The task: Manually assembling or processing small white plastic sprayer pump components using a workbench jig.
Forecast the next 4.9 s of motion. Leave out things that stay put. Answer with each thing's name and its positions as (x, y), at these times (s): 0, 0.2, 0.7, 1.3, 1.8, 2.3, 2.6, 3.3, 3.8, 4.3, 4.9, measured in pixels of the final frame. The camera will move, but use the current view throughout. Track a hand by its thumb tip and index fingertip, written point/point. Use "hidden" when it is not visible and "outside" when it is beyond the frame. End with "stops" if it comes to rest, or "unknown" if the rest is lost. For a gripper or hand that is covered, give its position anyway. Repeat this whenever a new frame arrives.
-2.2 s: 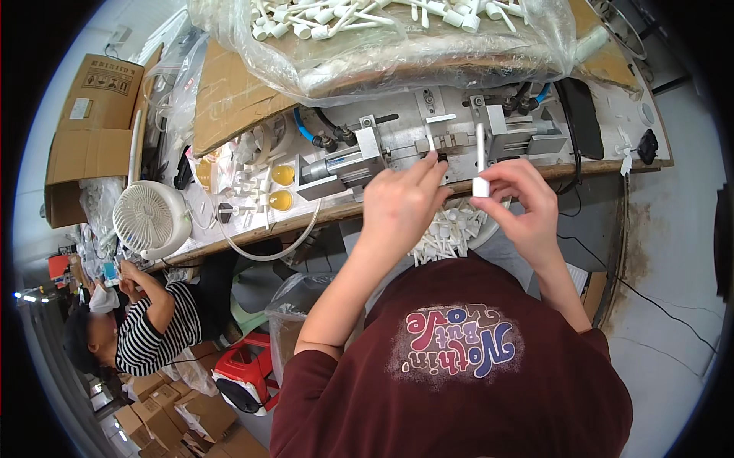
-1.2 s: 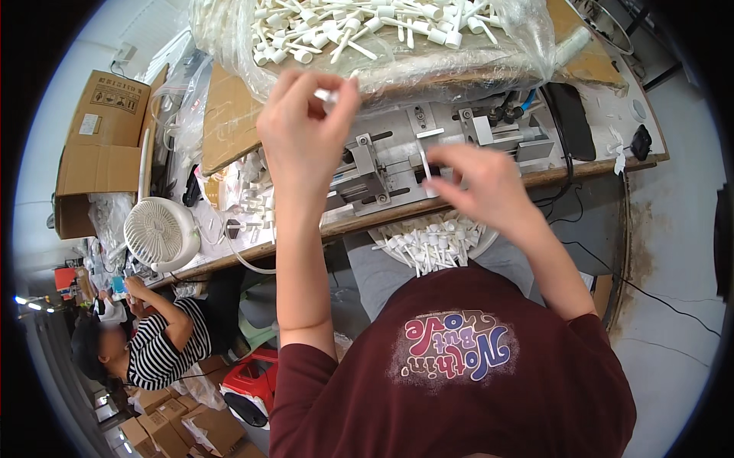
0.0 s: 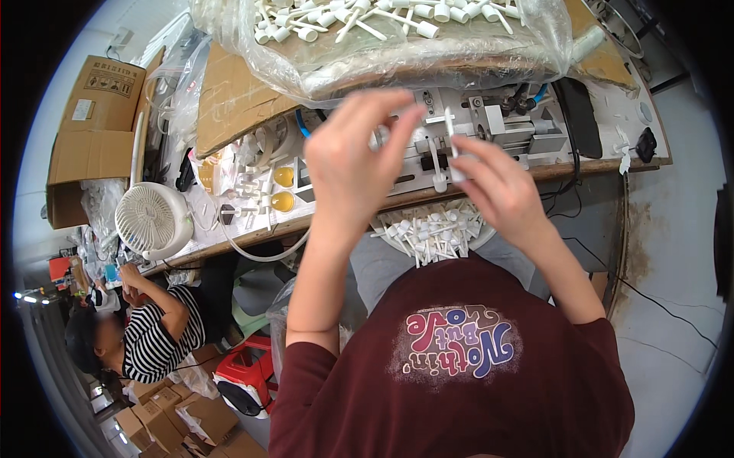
white plastic pump part: (454, 149) (431, 152) (432, 168) hidden hidden hidden hidden hidden hidden hidden hidden
white plastic pump part: (414, 25) (410, 27) (396, 43) (429, 149) (432, 145) hidden hidden hidden hidden hidden hidden
white plastic pump part: hidden hidden hidden hidden (467, 8) (439, 167) (429, 144) hidden hidden hidden hidden
white plastic pump part: hidden hidden hidden hidden hidden (498, 126) (499, 149) (435, 161) (430, 142) (432, 190) hidden
white plastic pump part: hidden hidden hidden hidden hidden (514, 122) (516, 132) (509, 137) (500, 168) (431, 150) (430, 149)
white plastic pump part: hidden hidden hidden (360, 29) (360, 29) (360, 29) (360, 29) (360, 29) (360, 29) (367, 34) (368, 51)
left hand: (416, 112)/(408, 97) (412, 31)/(396, 20) (415, 72)/(404, 52) (434, 195)/(437, 176) (443, 187)/(439, 160) (445, 202)/(445, 178) (440, 188)/(438, 168) (439, 197)/(438, 176) (440, 188)/(438, 170) (380, 46)/(373, 27) (385, 73)/(363, 51)
right hand: (463, 180)/(460, 163) (453, 194)/(444, 180) (440, 174)/(439, 155) (435, 21)/(412, 6) outside (498, 106)/(489, 110) (504, 130)/(496, 129) (490, 140)/(477, 134) (500, 177)/(493, 149) (453, 197)/(446, 183) (433, 156)/(439, 139)

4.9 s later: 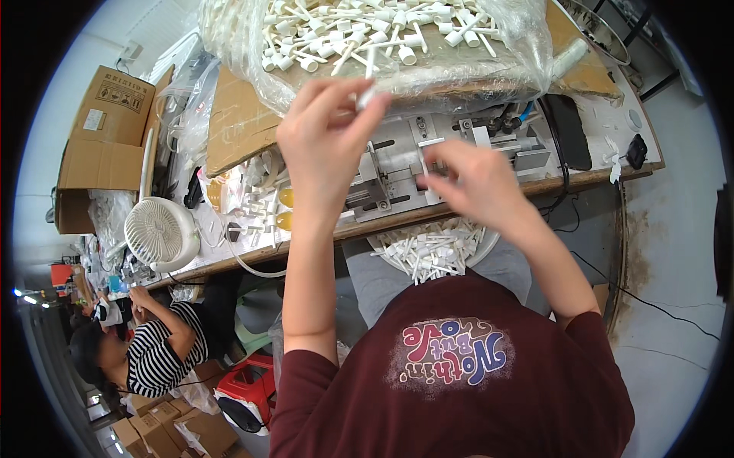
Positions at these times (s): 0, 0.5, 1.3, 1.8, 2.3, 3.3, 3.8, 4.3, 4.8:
white plastic pump part: (368, 80) (425, 170) (425, 186) hidden hidden hidden hidden hidden hidden
white plastic pump part: hidden hidden (437, 117) (426, 172) (428, 178) hidden hidden hidden hidden
white plastic pump part: hidden hidden (440, 92) (482, 173) (463, 202) (426, 175) hidden hidden hidden
white plastic pump part: hidden hidden hidden (493, 188) (488, 192) (468, 192) (418, 165) (424, 162) (425, 164)
white plastic pump part: hidden hidden hidden hidden hidden hidden hidden (363, 46) (394, 64)
left hand: (384, 101)/(364, 80) (431, 214)/(433, 194) (455, 176)/(434, 137) (432, 212)/(433, 193) (462, 237)/(463, 213) (455, 229)/(458, 198) (428, 209)/(428, 190) (432, 205)/(433, 188) (436, 207)/(435, 190)
right hand: (428, 176)/(433, 160) (400, 31)/(396, 17) (437, 97)/(435, 87) (483, 165)/(477, 165) (456, 186)/(468, 200) (467, 178)/(466, 183) (352, 55)/(348, 36) (406, 50)/(398, 42) (458, 72)/(443, 55)

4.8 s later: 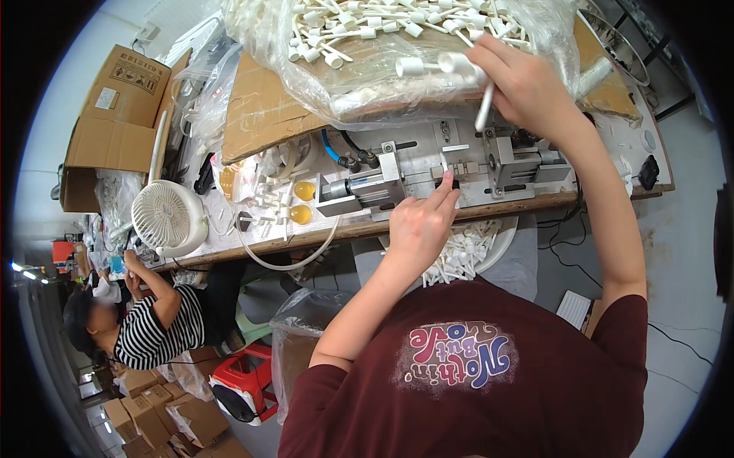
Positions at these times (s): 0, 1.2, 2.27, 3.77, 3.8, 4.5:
white plastic pump part: (424, 66) (444, 170) hidden hidden hidden hidden
white plastic pump part: hidden (493, 225) (449, 198) hidden hidden hidden
white plastic pump part: hidden hidden (509, 192) (444, 171) (445, 171) hidden
white plastic pump part: hidden hidden hidden (512, 217) (511, 217) (445, 178)
white plastic pump part: hidden hidden (523, 216) (501, 238) (496, 239) (513, 200)
left hand: (452, 212)/(452, 195) (448, 210)/(452, 194) (457, 231)/(450, 215) (451, 213)/(451, 196) stops
right hand: (487, 80)/(473, 62) (502, 212)/(497, 187) (507, 192)/(507, 181) (508, 214)/(500, 189) (509, 215)/(501, 188) (504, 204)/(498, 218)

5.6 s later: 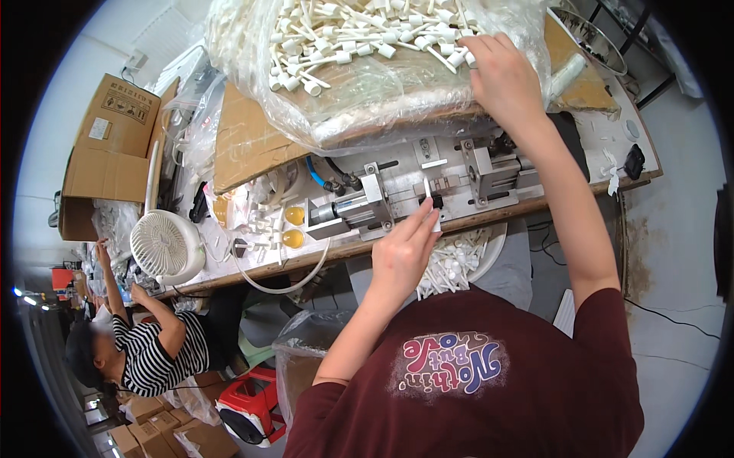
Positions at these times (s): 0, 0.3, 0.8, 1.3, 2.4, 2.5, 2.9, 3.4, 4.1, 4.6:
white plastic pump part: hidden hidden (419, 56) (444, 220) (429, 197) (429, 197) hidden hidden hidden hidden
white plastic pump part: hidden hidden (430, 55) (462, 211) (479, 224) (467, 225) (429, 193) hidden hidden hidden
white plastic pump part: hidden hidden (444, 66) (481, 217) (499, 224) (483, 230) (487, 217) (465, 203) (423, 181) (428, 228)
white plastic pump part: hidden hidden hidden hidden hidden hidden hidden hidden (325, 89) (420, 177)
left hand: (435, 233)/(435, 214) (436, 225)/(436, 207) (438, 227)/(436, 207) (440, 230)/(437, 203) (447, 241)/(445, 217) (461, 253)/(458, 222) (439, 231)/(437, 214) (443, 225)/(433, 204) (337, 92)/(326, 80) (424, 211)/(424, 191)
right hand: (474, 59)/(465, 43) (467, 56)/(456, 45) (440, 68)/(425, 46) (454, 222)/(447, 209) (482, 232)/(478, 211) (474, 242)/(467, 214) (466, 237)/(480, 194) (470, 233)/(471, 213) (441, 218)/(440, 211) (452, 39)/(421, 23)

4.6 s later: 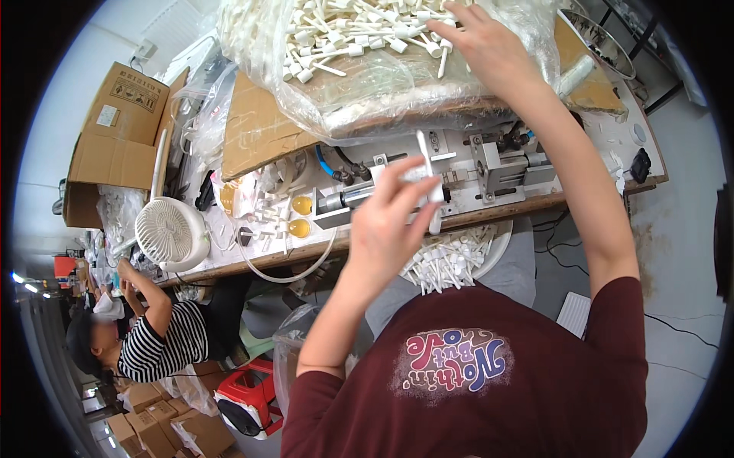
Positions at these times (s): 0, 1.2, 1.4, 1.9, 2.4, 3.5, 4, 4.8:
white plastic pump part: (430, 169) (436, 191) hidden hidden hidden hidden hidden hidden
white plastic pump part: hidden (464, 216) (444, 212) (437, 180) hidden hidden hidden hidden
white plastic pump part: hidden (499, 183) (527, 174) (507, 209) (454, 202) (437, 213) hidden hidden
white plastic pump part: hidden (471, 154) (507, 143) (502, 216) (479, 211) (450, 190) (438, 182) (442, 196)
left hand: (433, 203)/(434, 182) (458, 235)/(457, 202) (452, 238)/(447, 214) (445, 222)/(443, 202) (459, 238)/(456, 212) (384, 120)/(377, 117) (379, 57)/(359, 37) (394, 81)/(386, 62)
right hand: (464, 36)/(435, 19) (474, 186)/(475, 169) (500, 169)/(502, 156) (488, 215)/(494, 216) (458, 225)/(470, 223) (461, 223)/(459, 209) (452, 221)/(444, 208) (437, 178)/(443, 164)

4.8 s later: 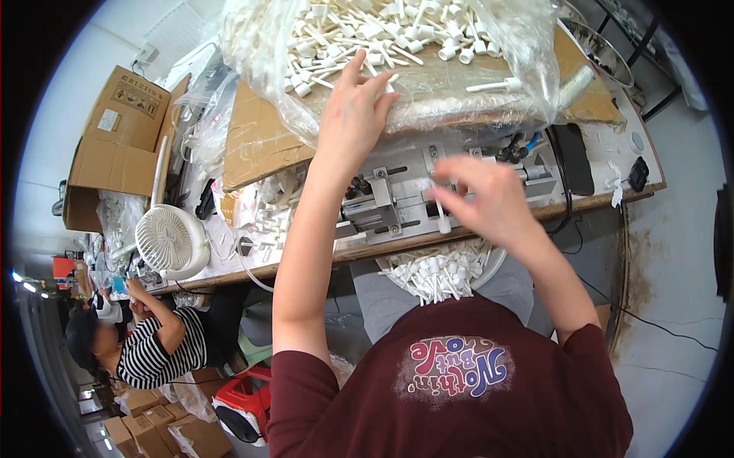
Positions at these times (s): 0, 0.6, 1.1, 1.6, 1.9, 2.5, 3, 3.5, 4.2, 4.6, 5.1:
white plastic pump part: (381, 80) (385, 200) (432, 221) (437, 194) (435, 191) hidden hidden hidden hidden hidden hidden
white plastic pump part: hidden hidden hidden hidden hidden (448, 208) (435, 191) hidden hidden hidden hidden
white plastic pump part: hidden hidden hidden hidden hidden (476, 231) (486, 216) (444, 212) (435, 191) (440, 224) hidden
white plastic pump part: hidden hidden hidden hidden hidden (447, 91) (447, 91) (447, 91) (446, 94) (466, 184) (435, 192)
left hand: (393, 94)/(385, 75) (402, 234)/(395, 210) (440, 252)/(438, 232) (445, 234)/(443, 218) (445, 233)/(442, 217) (448, 236)/(443, 211) (444, 235)/(444, 214) (449, 242)/(445, 219) (446, 231)/(443, 215) (410, 146)/(400, 138) (417, 92)/(389, 80)
right hand: (436, 192)/(441, 178) (344, 64)/(365, 19) (430, 80)/(399, 61) (465, 93)/(461, 76) (484, 80)/(472, 60) (467, 230)/(462, 210) (483, 207)/(482, 212) (466, 146)/(466, 150) (463, 99)/(452, 83) (465, 219)/(469, 195) (449, 229)/(444, 217)

